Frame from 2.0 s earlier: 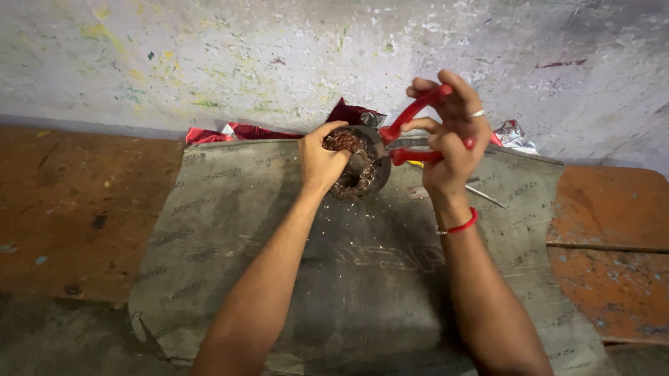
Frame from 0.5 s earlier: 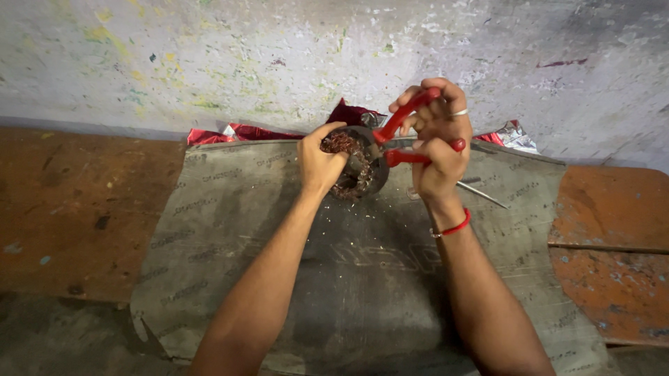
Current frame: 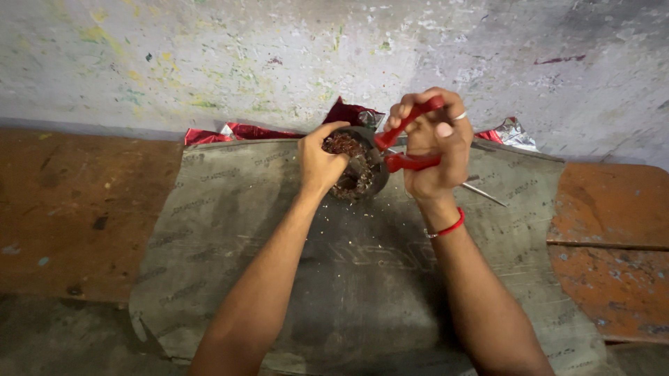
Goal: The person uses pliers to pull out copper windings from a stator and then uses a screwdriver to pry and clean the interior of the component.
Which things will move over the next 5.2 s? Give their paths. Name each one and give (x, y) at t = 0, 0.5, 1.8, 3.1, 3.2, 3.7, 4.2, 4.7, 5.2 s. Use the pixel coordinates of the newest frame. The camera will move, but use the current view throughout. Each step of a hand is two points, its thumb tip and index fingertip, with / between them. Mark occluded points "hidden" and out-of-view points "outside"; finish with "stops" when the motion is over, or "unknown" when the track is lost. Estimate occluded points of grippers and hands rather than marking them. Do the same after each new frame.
round stator with copper windings: (355, 164) (355, 164) (355, 162) (352, 159) (351, 158) (358, 158) (362, 152) (357, 151) (353, 156)
red-handled cutting pliers: (403, 141) (406, 148) (407, 136) (416, 134) (415, 133) (425, 136) (440, 131) (437, 127) (438, 124)
left hand: (344, 149)/(347, 123) (345, 151)/(350, 124) (341, 148)/(344, 123) (339, 143)/(336, 119) (338, 144)/(335, 119) (348, 150)/(358, 119) (377, 187)/(364, 168) (371, 168)/(360, 164) (369, 163)/(356, 162)
right hand: (441, 130)/(428, 99) (436, 131)/(428, 115) (441, 107)/(440, 76) (437, 119)/(449, 94) (436, 123)/(450, 92) (450, 124)/(456, 108) (469, 121)/(472, 107) (471, 117)/(474, 92) (474, 109)/(489, 87)

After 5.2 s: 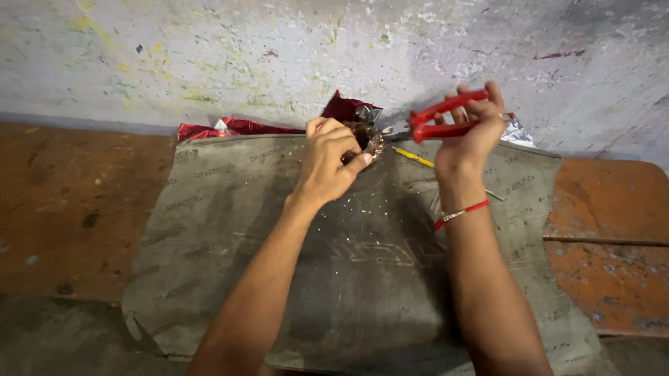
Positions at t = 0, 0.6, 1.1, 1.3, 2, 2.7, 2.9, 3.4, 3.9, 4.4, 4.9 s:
red-handled cutting pliers: (438, 120) (432, 125) (427, 120) (426, 123) (434, 136) stops
left hand: (370, 159)/(357, 158) (374, 145)/(361, 144) (369, 144)/(350, 154) (361, 139)/(351, 152) (369, 155)/(357, 159) (368, 147)/(358, 152) (368, 146)/(358, 151) (371, 150)/(359, 153) stops
right hand: (475, 106)/(489, 83) (480, 108)/(483, 79) (465, 102)/(477, 70) (469, 105)/(470, 78) (469, 116)/(471, 99) (466, 115)/(478, 90) (467, 115)/(480, 89) (475, 114)/(481, 88) (479, 120)/(471, 110) (473, 117)/(477, 99) (474, 117)/(480, 96)

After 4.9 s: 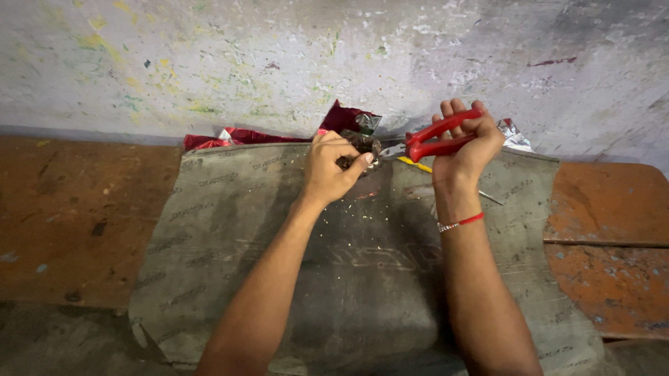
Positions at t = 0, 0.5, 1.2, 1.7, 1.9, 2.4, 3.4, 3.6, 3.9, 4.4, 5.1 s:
red-handled cutting pliers: (432, 140) (435, 145) (436, 144) (438, 148) (438, 148) (431, 149) (443, 124) (440, 127) (438, 136) (401, 173) (423, 253)
left hand: (371, 157)/(359, 162) (374, 163)/(360, 169) (377, 166)/(364, 170) (377, 166)/(365, 171) (377, 167)/(364, 172) (372, 162)/(361, 166) (363, 151)/(353, 156) (354, 140)/(348, 147) (353, 141)/(346, 152) (348, 138)/(343, 149) (349, 138)/(340, 147)
right hand: (471, 122)/(477, 101) (475, 127)/(477, 112) (471, 123)/(468, 101) (501, 115)/(480, 126) (495, 114)/(480, 123) (488, 118)/(482, 130) (468, 116)/(482, 71) (470, 119)/(475, 76) (470, 122)/(469, 89) (391, 134)/(402, 156) (459, 163)/(457, 151)

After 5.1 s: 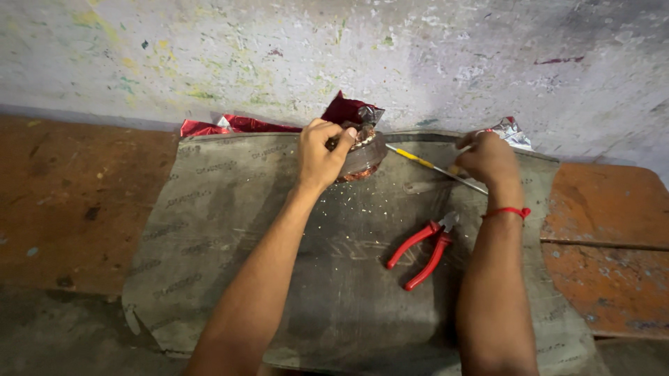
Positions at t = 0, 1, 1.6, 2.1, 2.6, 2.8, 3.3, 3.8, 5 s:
round stator with copper windings: (355, 153) (356, 155) (360, 165) (364, 178) stops
flat metal blade with a hole: (435, 183) (429, 186) (418, 173) (418, 148) (403, 109) (383, 117) (375, 132) (392, 156) (378, 160)
left hand: (354, 131)/(344, 139) (348, 133)/(344, 143) (366, 167)/(357, 166) (359, 146)/(356, 149) (351, 141)/(351, 145) (345, 136)/(348, 138) (312, 121)/(317, 123) (341, 137)/(345, 133) (362, 158)/(362, 129)
right hand: (461, 161)/(460, 149) (429, 190)/(426, 175) (421, 178)/(422, 160) (405, 157)/(403, 159) (412, 132)/(415, 114) (399, 134)/(392, 108) (395, 141)/(389, 130) (401, 121)/(411, 148) (388, 167)/(395, 167)

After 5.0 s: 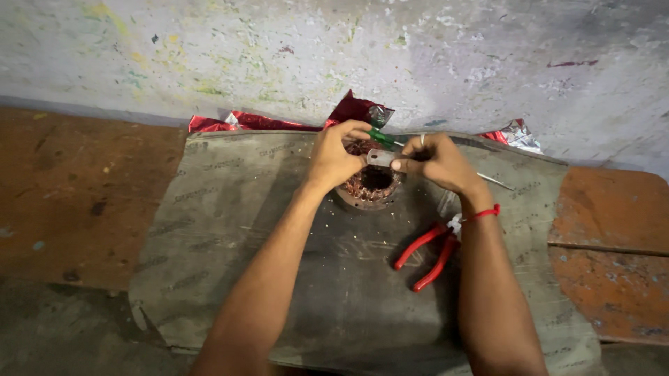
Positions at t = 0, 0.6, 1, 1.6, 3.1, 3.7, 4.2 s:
left hand: (370, 156)/(370, 127) (366, 157)/(371, 129) (367, 158)/(376, 129) (363, 141)/(373, 130) (358, 142)/(369, 130) stops

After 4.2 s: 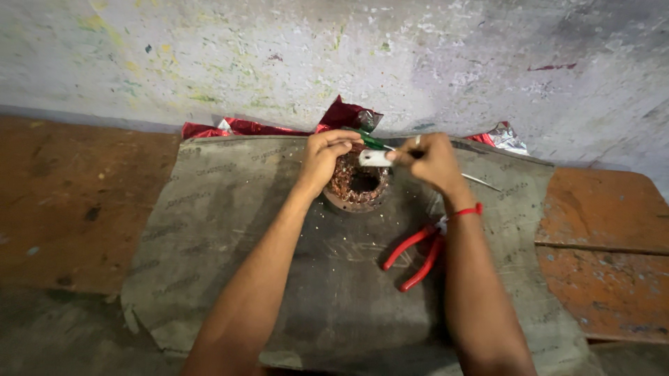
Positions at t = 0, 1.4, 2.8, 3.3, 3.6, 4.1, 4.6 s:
flat metal blade with a hole: (385, 158) (392, 144) (381, 151) (407, 126) (395, 133) (378, 144) (375, 142)
left hand: (348, 145)/(358, 136) (353, 142)/(361, 137) (334, 131)/(356, 135) (355, 154)/(362, 136) (362, 153)/(362, 139) (358, 147)/(361, 139) (350, 145)/(359, 140)
right hand: (392, 157)/(398, 158) (396, 146)/(406, 152) (392, 155)/(397, 152) (413, 129)/(407, 126) (410, 148)/(404, 132) (391, 161)/(393, 142) (385, 159)/(388, 140)

